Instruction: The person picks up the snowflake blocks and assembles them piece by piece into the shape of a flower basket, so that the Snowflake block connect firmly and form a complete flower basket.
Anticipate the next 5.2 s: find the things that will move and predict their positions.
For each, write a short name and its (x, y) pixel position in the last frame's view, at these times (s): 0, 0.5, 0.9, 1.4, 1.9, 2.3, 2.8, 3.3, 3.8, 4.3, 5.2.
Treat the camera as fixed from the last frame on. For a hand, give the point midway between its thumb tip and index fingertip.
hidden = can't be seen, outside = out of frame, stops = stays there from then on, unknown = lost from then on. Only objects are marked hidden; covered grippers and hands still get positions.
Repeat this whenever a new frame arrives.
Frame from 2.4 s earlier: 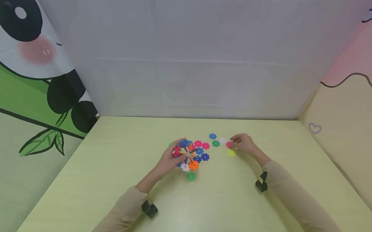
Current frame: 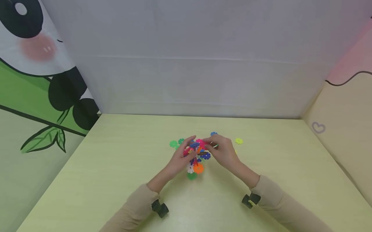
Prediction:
multicolored snowflake block basket: (195, 157) (193, 158) (192, 158) (193, 159) (196, 162) (190, 157) (185, 154) (190, 153) (194, 153) (196, 151) (194, 154)
pink snowflake block: (202, 144) (201, 143) (200, 144) (201, 147) (201, 146) (194, 145) (189, 142) (193, 139) (198, 140) (197, 138) (194, 141)
dark blue snowflake block: (207, 156) (207, 156) (207, 156) (207, 156) (207, 156) (207, 156) (207, 155) (208, 145) (208, 144) (207, 141) (203, 143)
left hand: (192, 143) (191, 144) (190, 144) (191, 145) (193, 150) (185, 147) (180, 145) (183, 143) (188, 144) (193, 141) (191, 141)
right hand: (198, 144) (197, 144) (197, 145) (197, 148) (198, 146) (203, 148) (202, 155) (204, 145) (203, 144) (200, 141) (197, 143)

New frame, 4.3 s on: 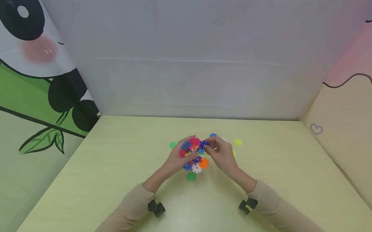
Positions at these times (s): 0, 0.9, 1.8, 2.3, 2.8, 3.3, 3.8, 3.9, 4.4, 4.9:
multicolored snowflake block basket: (194, 155) (192, 158) (187, 157) (188, 157) (189, 155) (193, 153) (193, 152) (193, 152) (193, 153) (194, 150)
pink snowflake block: (195, 142) (192, 145) (185, 144) (187, 144) (188, 143) (191, 140) (189, 139) stops
dark blue snowflake block: (204, 145) (200, 147) (194, 146) (196, 147) (198, 145) (201, 142) (199, 139) (198, 139) (200, 140) (200, 137)
yellow snowflake block: (234, 153) (234, 153) (234, 153) (232, 153) (231, 153) (210, 148) (205, 145) (204, 145) (203, 145) (207, 143)
left hand: (190, 144) (189, 145) (182, 146) (183, 147) (185, 146) (188, 143) (187, 141) stops
right hand: (198, 145) (195, 147) (225, 151) (226, 152) (227, 152) (206, 147) (201, 146) stops

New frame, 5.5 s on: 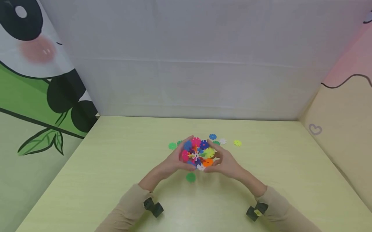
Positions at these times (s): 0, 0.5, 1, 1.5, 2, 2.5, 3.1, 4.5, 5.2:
multicolored snowflake block basket: (198, 154) (200, 152) (199, 153) (200, 154) (201, 155) (202, 154) (201, 158) (189, 157) (192, 158)
left hand: (190, 150) (191, 147) (193, 153) (193, 156) (197, 158) (197, 151) (198, 158) (186, 152) (188, 152)
right hand: (200, 154) (198, 156) (201, 155) (203, 152) (205, 152) (203, 152) (203, 158) (232, 140) (229, 141)

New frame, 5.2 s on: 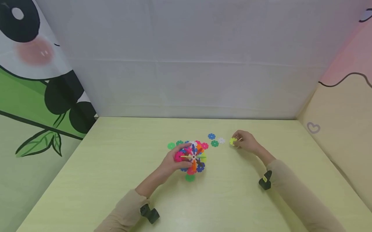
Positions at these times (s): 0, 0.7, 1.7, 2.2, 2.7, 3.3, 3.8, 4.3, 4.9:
multicolored snowflake block basket: (191, 158) (194, 163) (193, 166) (193, 166) (187, 149) (186, 150) (185, 146) (177, 150) (178, 149)
yellow snowflake block: (233, 141) (208, 144) (203, 150) (201, 152) (204, 144) (199, 144) (198, 139) (187, 140) (188, 137)
left hand: (186, 152) (188, 153) (189, 157) (189, 157) (185, 145) (184, 145) (181, 139) (170, 141) (171, 140)
right hand: (227, 141) (203, 143) (196, 149) (197, 152) (198, 144) (194, 145) (198, 136) (211, 140) (210, 141)

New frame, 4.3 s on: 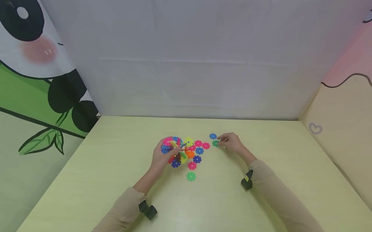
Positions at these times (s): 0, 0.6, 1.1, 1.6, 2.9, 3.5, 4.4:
multicolored snowflake block basket: (178, 151) (179, 150) (185, 146) (189, 145) (188, 144) (194, 157) (183, 151)
yellow snowflake block: (188, 142) (189, 139) (195, 134) (199, 132) (199, 136) (194, 142) (179, 138)
green snowflake block: (216, 143) (216, 143) (213, 137) (207, 139) (203, 142) (204, 144) (188, 139)
left hand: (171, 142) (172, 141) (177, 136) (181, 136) (182, 138) (187, 147) (174, 143)
right hand: (212, 141) (211, 143) (208, 138) (202, 139) (199, 142) (200, 142) (201, 140)

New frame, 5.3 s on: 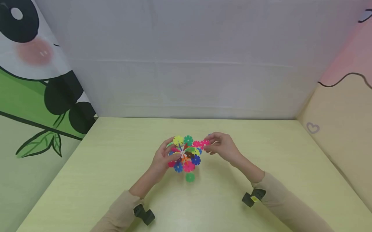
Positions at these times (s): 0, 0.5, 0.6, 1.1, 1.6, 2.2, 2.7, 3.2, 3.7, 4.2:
multicolored snowflake block basket: (184, 154) (187, 153) (187, 152) (188, 153) (189, 152) (191, 151) (192, 156) (191, 160) stops
yellow snowflake block: (178, 140) (182, 139) (183, 139) (184, 141) (185, 141) (186, 139) (185, 150) (181, 154) stops
green snowflake block: (188, 140) (193, 138) (193, 138) (194, 140) (194, 139) (196, 136) (193, 144) (188, 147) stops
pink snowflake block: (205, 144) (202, 144) (202, 144) (201, 145) (201, 144) (204, 141) (200, 145) (196, 147) stops
left hand: (173, 145) (178, 144) (180, 144) (184, 146) (185, 146) (187, 145) (186, 148) (185, 151) stops
right hand: (200, 145) (196, 144) (197, 144) (196, 145) (196, 144) (198, 143) (197, 145) (195, 147) (218, 138) (216, 143)

